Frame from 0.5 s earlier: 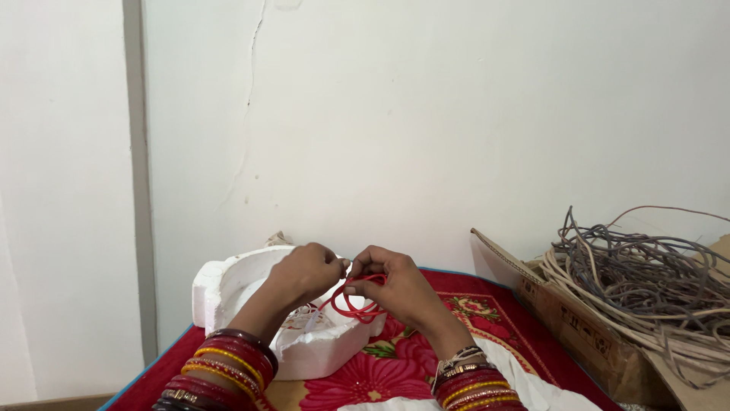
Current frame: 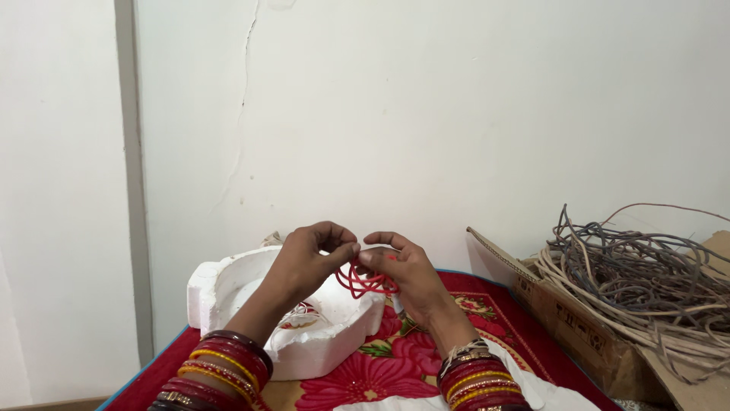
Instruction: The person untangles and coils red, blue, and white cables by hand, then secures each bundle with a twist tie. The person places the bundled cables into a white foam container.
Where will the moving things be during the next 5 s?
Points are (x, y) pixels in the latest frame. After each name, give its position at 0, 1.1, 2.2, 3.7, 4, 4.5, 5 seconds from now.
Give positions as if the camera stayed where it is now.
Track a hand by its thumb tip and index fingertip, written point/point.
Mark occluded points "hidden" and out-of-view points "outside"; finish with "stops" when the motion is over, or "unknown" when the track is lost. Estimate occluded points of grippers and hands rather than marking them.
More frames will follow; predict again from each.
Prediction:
coiled red cable with twist tie: (365, 277) (371, 282) (373, 292) (362, 246) (362, 249) (358, 250) (360, 240)
left hand: (352, 249)/(349, 245) (357, 254)/(348, 265) (350, 267)/(344, 280) (356, 236)/(366, 245) (357, 242)/(367, 254) (342, 243)/(353, 248) (339, 229)/(352, 242)
right hand: (364, 256)/(362, 244) (361, 265)/(362, 263) (355, 285)/(359, 281) (367, 240)/(362, 231) (369, 242)/(362, 238) (374, 249)/(366, 236) (394, 229)/(363, 238)

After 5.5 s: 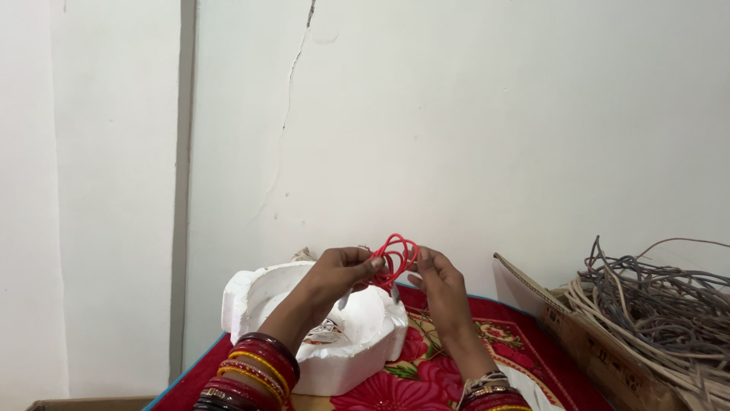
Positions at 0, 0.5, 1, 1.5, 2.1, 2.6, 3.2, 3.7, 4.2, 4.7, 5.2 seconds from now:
coiled red cable with twist tie: (392, 261) (390, 275) (394, 282) (403, 286) (401, 285) (380, 285) (382, 269) (343, 256) (350, 257) (349, 254) (329, 271)
left hand: (380, 261)/(383, 268) (386, 273)/(387, 272) (378, 253)/(382, 260) (380, 269)/(381, 276) (389, 267)/(383, 279) (369, 259)/(373, 264) (380, 263)/(377, 268) (334, 235)/(325, 234) (340, 229)/(345, 237) (352, 260)/(342, 238) (320, 275)/(321, 279)
right hand: (425, 248)/(406, 252) (410, 264)/(403, 248) (400, 269)/(398, 266) (395, 278)/(398, 268) (399, 271)/(396, 274) (386, 275)/(370, 285) (390, 263)/(374, 290) (371, 288)/(364, 289) (376, 284)/(373, 281) (365, 269)/(362, 246) (344, 288)/(344, 263)

